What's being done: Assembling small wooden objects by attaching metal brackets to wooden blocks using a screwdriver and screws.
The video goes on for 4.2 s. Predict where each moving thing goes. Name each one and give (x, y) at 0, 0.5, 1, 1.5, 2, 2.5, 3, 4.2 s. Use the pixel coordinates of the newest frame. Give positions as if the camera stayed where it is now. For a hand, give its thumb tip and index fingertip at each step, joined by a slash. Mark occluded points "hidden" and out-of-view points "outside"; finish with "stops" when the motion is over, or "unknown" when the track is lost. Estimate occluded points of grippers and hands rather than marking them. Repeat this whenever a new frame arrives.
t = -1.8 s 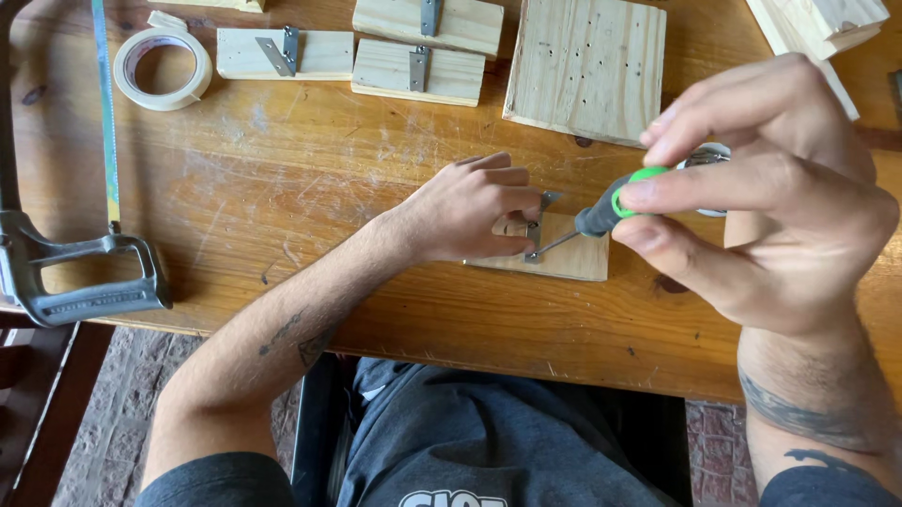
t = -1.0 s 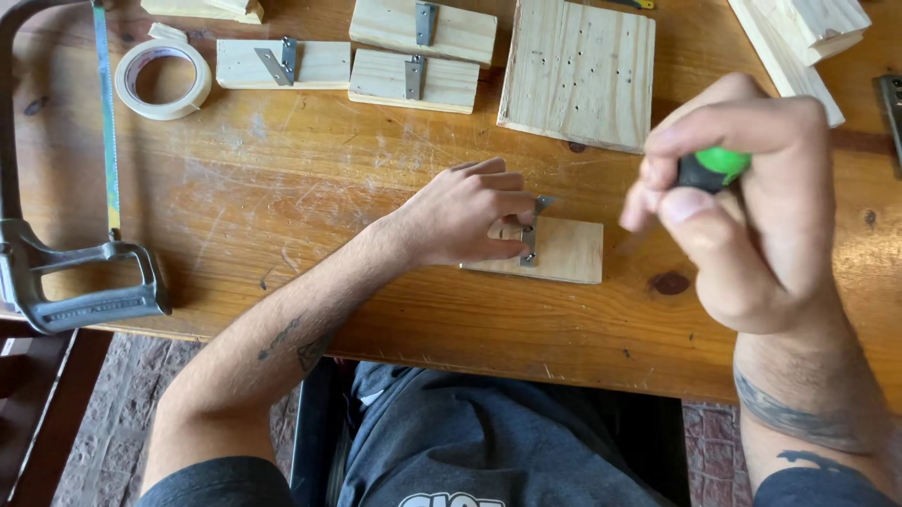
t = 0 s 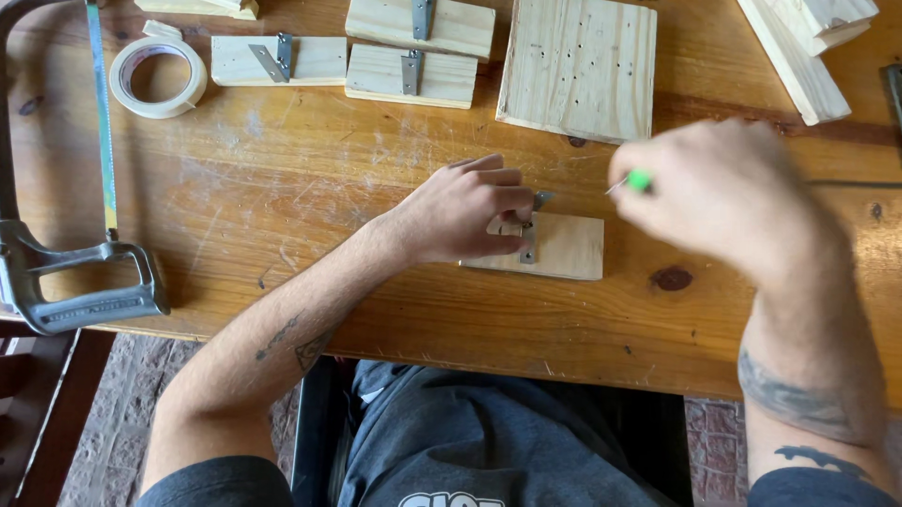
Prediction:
green and black screwdriver: (643, 182) (752, 117) (682, 231) (653, 235) (691, 233) (783, 118) (736, 146) (746, 153)
metal L-bracket: (528, 230) (528, 230) (528, 230) (528, 230) (528, 230) (526, 224) (516, 205) (443, 137)
left hand: (521, 244)/(512, 225) (521, 247)/(510, 226) (523, 246)/(514, 211) (522, 246)/(514, 208) (526, 245)/(515, 210) (533, 248)/(526, 202) (530, 186)/(514, 189) (540, 299)/(568, 215)
right hand: (624, 182)/(616, 206) (697, 148)/(706, 135) (552, 237)/(557, 236) (539, 228)/(541, 227) (555, 237)/(545, 228) (746, 138)/(749, 128) (680, 157)/(705, 150) (679, 161)/(705, 150)

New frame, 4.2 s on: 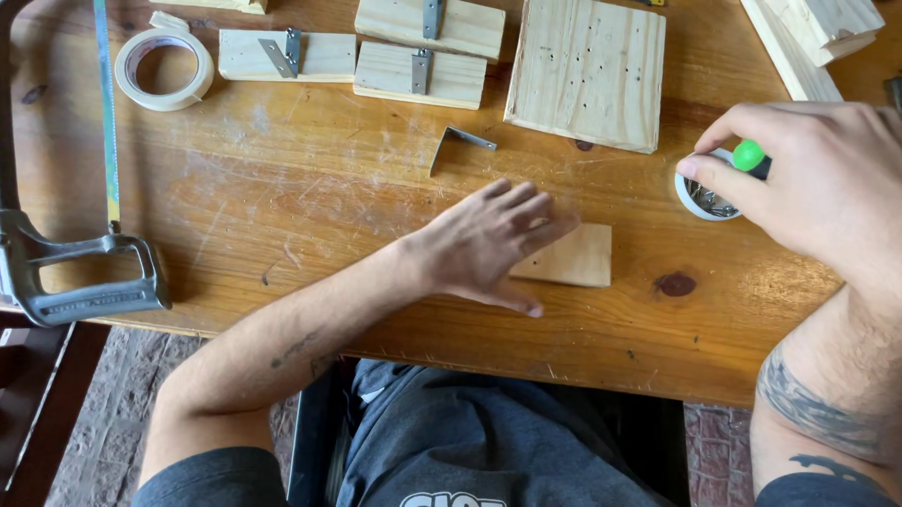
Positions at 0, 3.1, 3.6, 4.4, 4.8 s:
green and black screwdriver: (753, 159) hidden hidden (757, 190) (642, 240)
small wooden block: (286, 55) hidden (548, 279) (536, 267) (533, 266)
metal L-bracket: (290, 62) hidden (538, 266) (519, 258) (519, 251)

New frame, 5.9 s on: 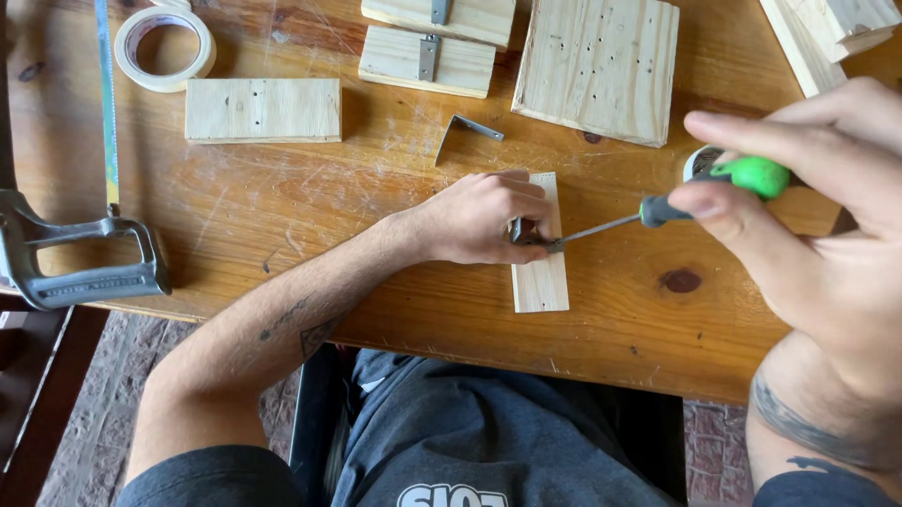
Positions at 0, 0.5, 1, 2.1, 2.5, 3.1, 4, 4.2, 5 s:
green and black screwdriver: (665, 207) (676, 201) (674, 204) (675, 193) (680, 185) (694, 184) (667, 187) stops
left hand: (548, 256)/(533, 242) (542, 256)/(533, 243) (543, 256)/(532, 242) (540, 252)/(537, 240) (546, 253)/(543, 241) (547, 246)/(538, 238) (555, 244)/(555, 240) stops
right hand: (678, 185)/(699, 113) (749, 204)/(708, 144) (748, 195)/(724, 124) (721, 184)/(720, 126) (767, 166)/(713, 133) (791, 162)/(721, 144) (770, 164)/(723, 145) (780, 161)/(739, 125) (780, 167)/(724, 159)

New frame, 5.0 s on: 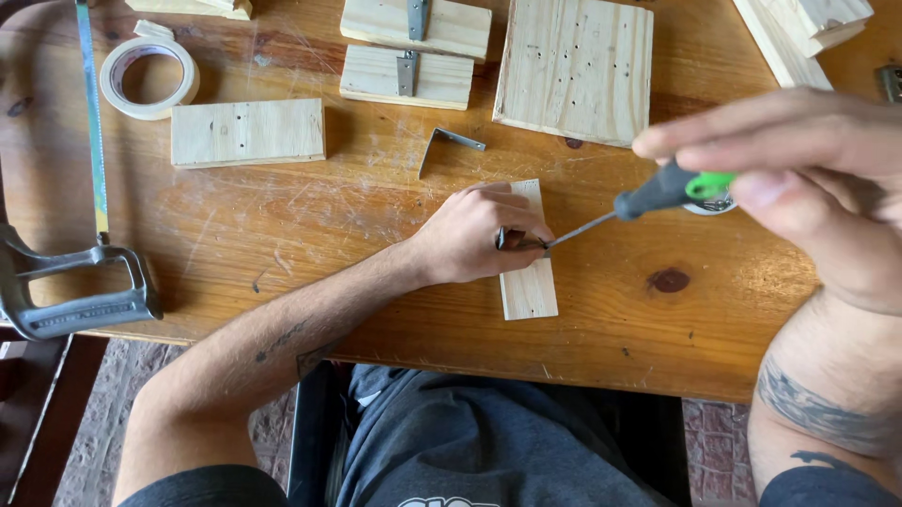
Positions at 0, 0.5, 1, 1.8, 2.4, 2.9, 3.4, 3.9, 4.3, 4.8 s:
green and black screwdriver: (645, 199) (655, 183) (642, 176) (702, 223) (737, 216) (805, 108) (691, 187) (612, 201) (615, 195) (601, 207)
left hand: (544, 252)/(542, 249) (538, 253)/(543, 249) (538, 254)/(542, 250) (532, 261)/(519, 242) (534, 262)/(512, 244) (525, 264)/(512, 247) stops
right hand: (746, 174)/(693, 168) (752, 155)/(693, 127) (686, 173)/(678, 122) (543, 242)/(579, 258) (572, 233)/(583, 235) (736, 135)/(759, 122) (725, 162)/(711, 116) (632, 185)/(635, 160) (642, 194)/(601, 143) (625, 217)/(634, 158)

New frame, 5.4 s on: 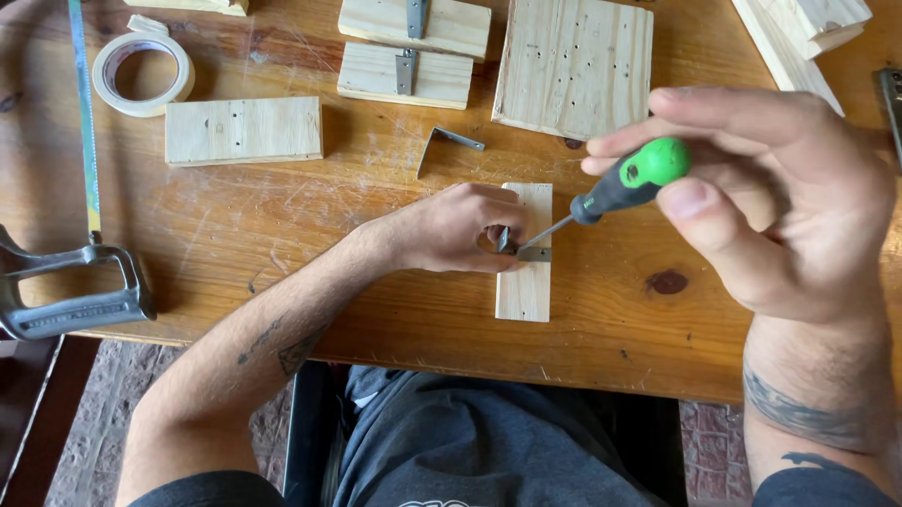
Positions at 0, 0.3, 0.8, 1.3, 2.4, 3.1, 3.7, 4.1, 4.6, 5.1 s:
green and black screwdriver: (600, 199) (608, 204) (608, 186) (603, 204) (733, 197) (675, 239) (643, 184) (822, 113) (841, 115) (813, 131)
metal L-bracket: (434, 130) (434, 130) (434, 130) (434, 130) (434, 130) (434, 130) (434, 130) (434, 130) (443, 138) (448, 143)
small wooden block: (526, 252) (526, 252) (526, 253) (526, 253) (527, 253) (523, 279) (526, 254) stops
metal L-bracket: (510, 249) (510, 250) (512, 250) (512, 250) (512, 251) (505, 247) (511, 249) (498, 246) (469, 154) (462, 153)
small metal screw: (519, 251) (519, 251) (519, 250) (519, 251) (517, 253) (560, 217) (602, 184) (746, 143) hidden hidden
left hand: (520, 270)/(511, 252) (520, 269)/(512, 252) (517, 267)/(511, 251) (522, 269)/(512, 252) (518, 269)/(513, 252) (511, 276)/(518, 238) (507, 276)/(504, 244) (500, 229)/(495, 222) (444, 142)/(452, 144) (427, 140)/(437, 128)
right hand: (671, 179)/(660, 117) (669, 185)/(658, 146) (696, 153)/(654, 131) (654, 190)/(641, 152) (751, 180)/(704, 168) (519, 249)/(552, 253) (609, 187)/(607, 189) (753, 143)/(769, 128) (746, 112)/(759, 113) (722, 127)/(740, 115)

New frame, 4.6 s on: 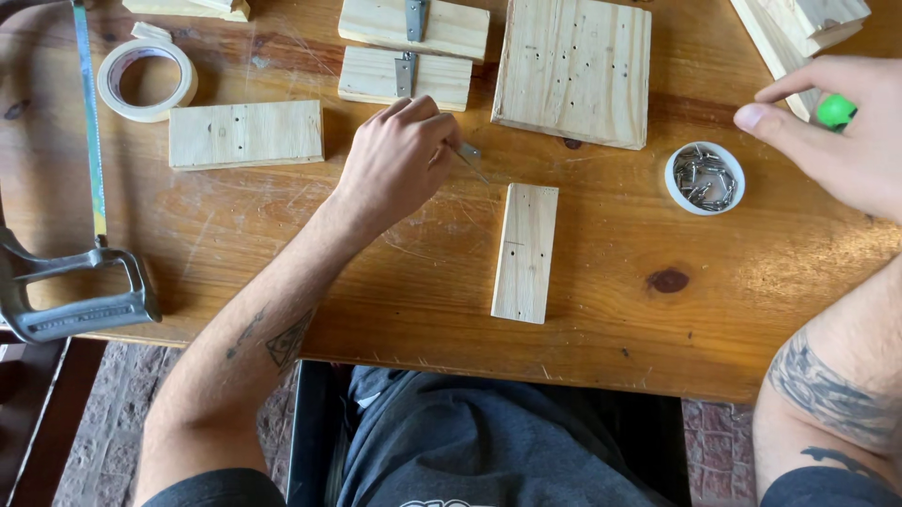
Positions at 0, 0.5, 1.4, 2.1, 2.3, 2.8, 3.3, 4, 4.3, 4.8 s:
green and black screwdriver: (836, 111) (809, 128) (776, 139) (769, 145) (769, 144) (752, 147) (714, 157) (713, 161) (707, 163) (727, 162)
metal L-bracket: (442, 139) (447, 144) (273, 31) (268, 36) stops
small wooden block: (524, 253) (524, 253) (524, 253) (524, 253) (543, 248) (441, 235) (267, 123) (260, 128) stops
metal L-bracket: (468, 155) (461, 154) (288, 36) (272, 38) stops
wooden block with metal bracket: (404, 77) (404, 77) (404, 77) (404, 77) (404, 77) (404, 77) (404, 77) (437, 91) (504, 213) (532, 260)
left hand: (442, 143)/(450, 145) (426, 141)/(436, 130) (250, 32)/(267, 22) (551, 213)/(508, 166) (547, 284)/(556, 203) (409, 260)/(461, 209) (258, 156)/(275, 91) (410, 88)/(410, 85) (465, 196)/(487, 207) (512, 250)/(522, 259)
right hand: (742, 110)/(754, 111) (718, 125)/(736, 113) (694, 141)/(708, 121) (686, 161)/(706, 126) (689, 165)/(707, 126) (676, 169)/(691, 127) (649, 179)/(665, 138) (648, 182)/(658, 142) (643, 184)/(656, 140) (647, 160)/(655, 143)

